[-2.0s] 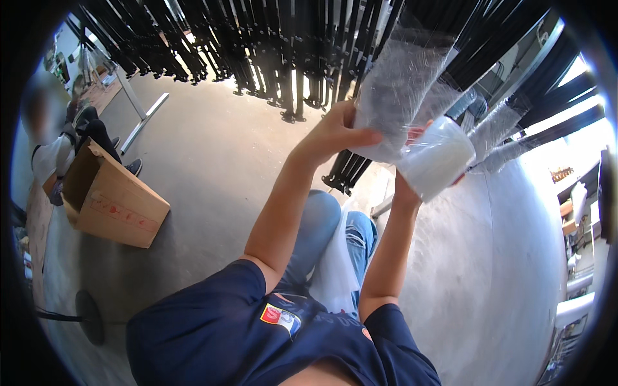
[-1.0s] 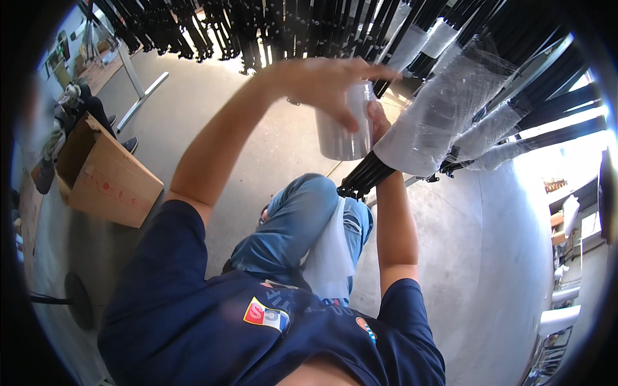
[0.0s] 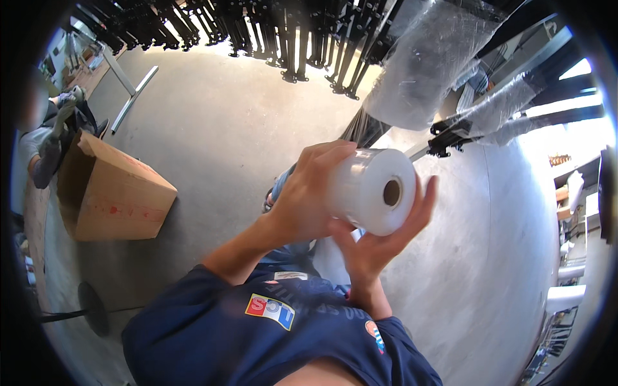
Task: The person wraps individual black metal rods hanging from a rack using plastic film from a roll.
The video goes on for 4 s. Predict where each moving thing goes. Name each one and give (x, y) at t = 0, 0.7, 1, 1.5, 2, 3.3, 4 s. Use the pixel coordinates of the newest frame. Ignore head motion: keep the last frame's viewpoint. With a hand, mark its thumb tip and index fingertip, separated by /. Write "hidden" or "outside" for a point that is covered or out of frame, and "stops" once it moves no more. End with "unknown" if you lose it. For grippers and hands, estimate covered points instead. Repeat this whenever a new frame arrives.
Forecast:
roll of clear plastic film: (373, 191) (408, 196) (414, 197) (416, 177) (415, 171) (409, 173) (414, 183)
film-wrapped bundle of black rods: (423, 68) (454, 96) (450, 103) (437, 91) (428, 87) (436, 75) (440, 77)
left hand: (356, 213)/(354, 149) (396, 160)/(399, 105) (407, 169)/(419, 143) (405, 143)/(406, 122) (390, 160)/(400, 139) (414, 137)/(409, 105) (411, 146)/(413, 95)
right hand: (346, 216)/(438, 179) (440, 217)/(450, 169) (453, 207)/(447, 172) (459, 183)/(434, 150) (460, 174)/(436, 145) (446, 168)/(424, 148) (448, 187)/(439, 163)

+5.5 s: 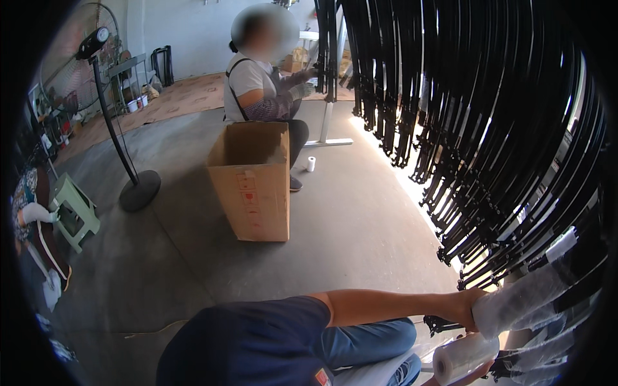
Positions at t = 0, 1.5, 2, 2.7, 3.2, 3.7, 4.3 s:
roll of clear plastic film: (465, 357) outside (393, 377) (450, 348) (440, 355) (444, 354) outside
film-wrapped bundle of black rods: (521, 299) (516, 279) (523, 288) (516, 282) (517, 288) (511, 286) (517, 283)
left hand: (476, 336)/(492, 320) (494, 312)/(504, 280) (470, 318)/(494, 293) (476, 305)/(485, 297) (471, 317)/(485, 300) (476, 314)/(484, 301) (481, 314)/(496, 281)
right hand: (475, 341)/(489, 342) outside/(479, 358) outside/(424, 363) (464, 352)/(476, 314) (441, 365)/(465, 315) (460, 364)/(483, 316) unknown

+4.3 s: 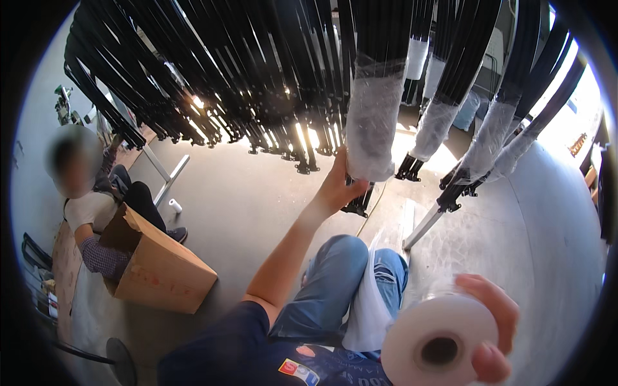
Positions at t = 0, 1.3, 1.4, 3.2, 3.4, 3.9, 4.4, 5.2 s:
roll of clear plastic film: (439, 347) (377, 288) (360, 296) (350, 323) stops
film-wrapped bundle of black rods: (374, 125) (372, 179) (372, 179) (372, 179) (372, 179) (372, 179) (398, 120) (384, 119)
left hand: (370, 181)/(357, 143) (370, 247)/(378, 237) (362, 277)/(370, 267) (220, 359)/(195, 316) (299, 236)/(297, 207) (369, 170)/(362, 158) (387, 163)/(391, 163) (363, 175)/(379, 173)
right hand: (431, 333)/(483, 331) (387, 302)/(416, 257) (352, 316)/(380, 273) unknown

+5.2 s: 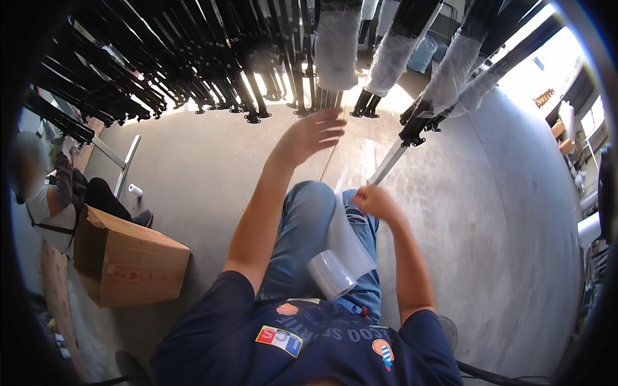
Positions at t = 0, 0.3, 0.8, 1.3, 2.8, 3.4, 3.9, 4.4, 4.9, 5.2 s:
white foam sheet: (349, 236) (349, 239) (351, 224) (352, 161) outside (346, 82) (306, 157) (315, 148) (293, 119) (300, 123)
bunch of bare black metal rods: hidden hidden hidden (291, 70) (291, 70) outside (311, 38) (291, 42) (316, 32) (316, 33)
left hand: (322, 115)/(339, 113) (335, 190)/(340, 186) (347, 226)/(347, 217) (292, 112)/(295, 96) outside outside (317, 26)/(335, 28) (293, 33)/(317, 27) (314, 53)/(315, 36) (304, 49)/(308, 36)
right hand: (354, 196)/(357, 197) (346, 220)/(348, 221) (364, 224)/(366, 229) (416, 154)/(407, 153) outside (399, 57)/(387, 28) (322, 125)/(318, 125) (350, 112)/(336, 111) (312, 68)/(315, 64) (320, 66)/(319, 66)

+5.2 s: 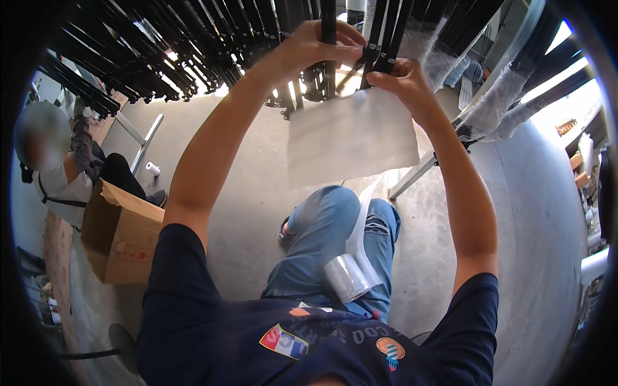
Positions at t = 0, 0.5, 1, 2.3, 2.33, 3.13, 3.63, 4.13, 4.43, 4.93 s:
white foam sheet: (352, 137) (346, 140) (344, 138) (358, 152) (360, 155) (354, 148) (362, 133) (372, 113) (381, 114) (392, 105)
bunch of bare black metal rods: (367, 41) (368, 41) (367, 42) (369, 51) (369, 52) (362, 55) (359, 47) (366, 44) stops
left hand: (359, 57)/(361, 44) (369, 68)/(365, 65) (364, 72)/(364, 65) (367, 75)/(378, 56) (369, 75)/(379, 53) (367, 67)/(375, 63) (364, 69)/(369, 60) (336, 72)/(346, 48) (332, 64)/(347, 51) (339, 66)/(351, 60)
right hand: (370, 77)/(367, 75) (370, 76)/(364, 71) (373, 76)/(369, 76) (381, 91)/(381, 89) (382, 94)/(382, 91) (378, 134)/(380, 138) (374, 93)/(375, 90) (386, 71)/(386, 73) (385, 77)/(390, 73) (391, 69)/(390, 65)

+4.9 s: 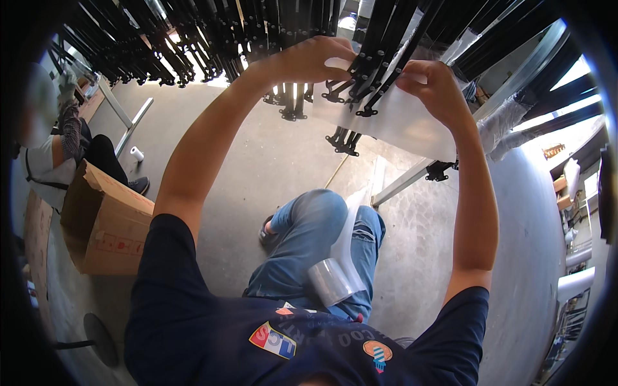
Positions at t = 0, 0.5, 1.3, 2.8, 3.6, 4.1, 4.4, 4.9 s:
white foam sheet: (396, 118) (405, 112) (403, 95) (398, 111) (366, 112) (420, 120) (389, 117) (396, 105)
bunch of bare black metal rods: (379, 58) (385, 55) (377, 53) (380, 57) (398, 58) (398, 62) (394, 70) (383, 69)
left hand: (349, 71)/(362, 67) (361, 52)/(364, 55) (346, 56)/(364, 51) (334, 66)/(367, 51) (359, 70)/(381, 62) (373, 84)/(387, 75) (368, 82)/(381, 72) (357, 81)/(367, 73)
right hand: (400, 82)/(400, 78) (413, 75)/(419, 58) (413, 70)/(418, 73) (410, 88)/(410, 84) (361, 73)/(451, 55) (374, 86)/(443, 61) (411, 102)/(420, 74) (430, 66)/(425, 68)

